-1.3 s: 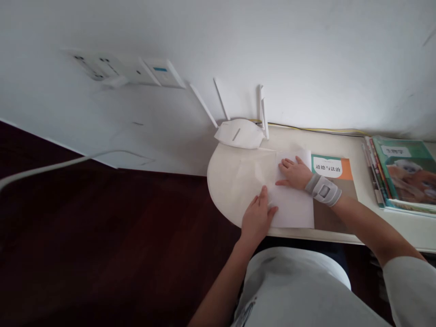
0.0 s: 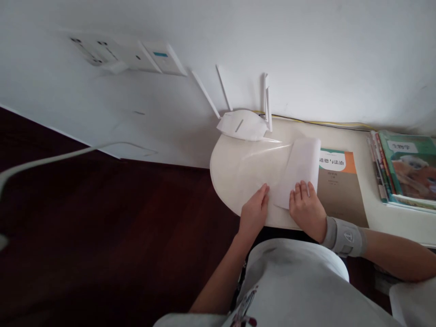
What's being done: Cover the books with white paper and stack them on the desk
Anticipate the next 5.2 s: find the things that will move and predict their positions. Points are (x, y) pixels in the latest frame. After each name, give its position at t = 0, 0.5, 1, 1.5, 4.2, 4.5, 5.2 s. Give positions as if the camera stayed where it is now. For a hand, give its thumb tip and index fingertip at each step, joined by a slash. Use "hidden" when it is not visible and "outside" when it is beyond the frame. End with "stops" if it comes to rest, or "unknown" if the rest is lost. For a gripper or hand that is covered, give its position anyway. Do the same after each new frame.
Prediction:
green and orange illustrated textbook: (317, 185) (313, 183) (313, 185) (314, 186) (333, 187) (332, 187) (318, 194)
clear plastic book cover: (258, 173) (258, 173) (258, 174) (257, 174) (333, 187) (332, 187) (318, 192)
left hand: (266, 196)/(268, 185) (269, 197)/(274, 186) (271, 196)/(273, 186) (273, 197)/(274, 185) (353, 182)/(351, 161) (318, 155)/(313, 148) (297, 156)/(293, 161)
right hand: (291, 202)/(290, 192) (284, 221)/(279, 207) (291, 147)/(292, 144) (291, 147)/(288, 149) (371, 191)/(362, 173) unknown

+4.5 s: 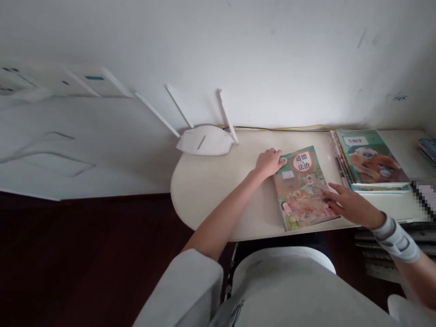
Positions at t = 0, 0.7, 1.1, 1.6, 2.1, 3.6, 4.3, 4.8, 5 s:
green and orange illustrated textbook: (304, 188) (289, 198) (281, 190) (277, 191) (278, 192) (283, 189) stops
clear plastic book cover: (304, 188) (289, 196) (281, 188) stops
left hand: (286, 160)/(281, 153) (264, 165)/(261, 170) (257, 167)/(252, 154) (309, 208)/(303, 181) (310, 211)/(307, 183) (245, 164)/(246, 161) (292, 200)/(285, 180) (257, 182)/(252, 168) (249, 176)/(242, 167)

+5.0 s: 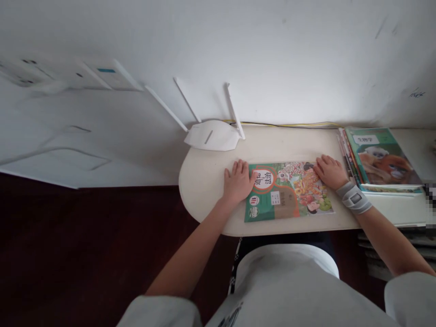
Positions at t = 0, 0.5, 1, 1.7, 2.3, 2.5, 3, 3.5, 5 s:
clear plastic book cover: (289, 188) (288, 186) (288, 185) (288, 186) (288, 189) (289, 189) (289, 190) (286, 192) (287, 197)
left hand: (255, 173)/(248, 163) (250, 161)/(246, 151) (257, 163)/(258, 159) unknown
right hand: (315, 168)/(317, 161) (321, 158)/(323, 148) (320, 158)/(319, 157) (320, 155)/(324, 157) (296, 158)/(297, 159) (296, 157)/(297, 158) (298, 154)/(297, 154) (285, 171)/(285, 159) (288, 173)/(288, 169)

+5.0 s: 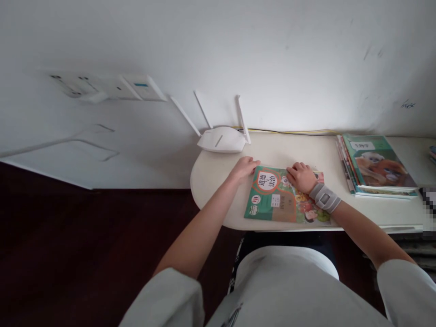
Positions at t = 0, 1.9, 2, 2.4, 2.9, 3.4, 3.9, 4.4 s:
green and orange illustrated textbook: (287, 194) (377, 154) (378, 152) (374, 155) stops
clear plastic book cover: (287, 194) (377, 154) (378, 152) (374, 155) stops
left hand: (262, 163)/(260, 165) (368, 156)/(360, 146) (364, 161)/(359, 150) (362, 164)/(359, 157) (369, 170)/(364, 155) (282, 170)/(277, 154) (304, 206)/(296, 187) unknown
right hand: (288, 174)/(289, 171) (391, 149)/(386, 150) unknown

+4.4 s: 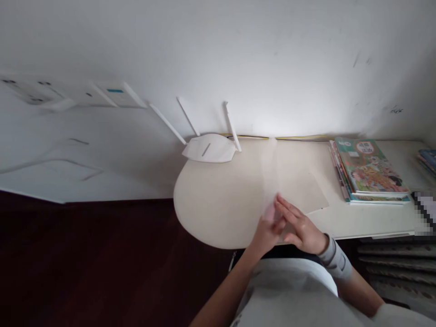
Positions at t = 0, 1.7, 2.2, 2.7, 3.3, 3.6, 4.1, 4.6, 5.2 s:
blue and tan textbook: (429, 158) (429, 158) outside outside (243, 197) (242, 200) stops
clear plastic book cover: (290, 186) (297, 196) stops

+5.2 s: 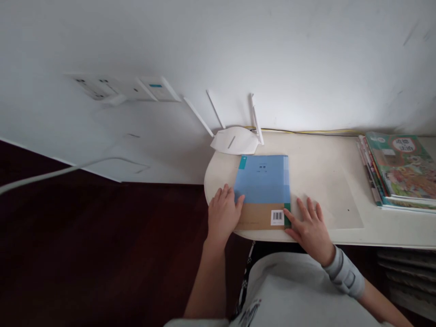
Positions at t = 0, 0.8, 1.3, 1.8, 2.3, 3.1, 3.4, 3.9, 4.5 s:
blue and tan textbook: (262, 192) (283, 192) (280, 191) (284, 191) (280, 191) (289, 194) (290, 196) (287, 195) (286, 193)
clear plastic book cover: (323, 198) (330, 180) (330, 187) (332, 182) (328, 187) (334, 186) (335, 187) (337, 189) (338, 185)
left hand: (243, 196)/(236, 188) (330, 232)/(330, 206) (310, 218)/(319, 212) (317, 218)/(324, 212) (313, 212)/(317, 206) (325, 223)/(331, 219) (329, 224)/(335, 219) (323, 176)/(323, 175) (322, 168)/(325, 162)
right hand: (287, 229)/(284, 210) (325, 187)/(323, 176) (330, 211)/(336, 195) (338, 208)/(334, 196) (331, 209)/(338, 195) (343, 207)/(340, 195) (340, 208)/(339, 197) (332, 211)/(337, 198) (332, 212)/(336, 199)

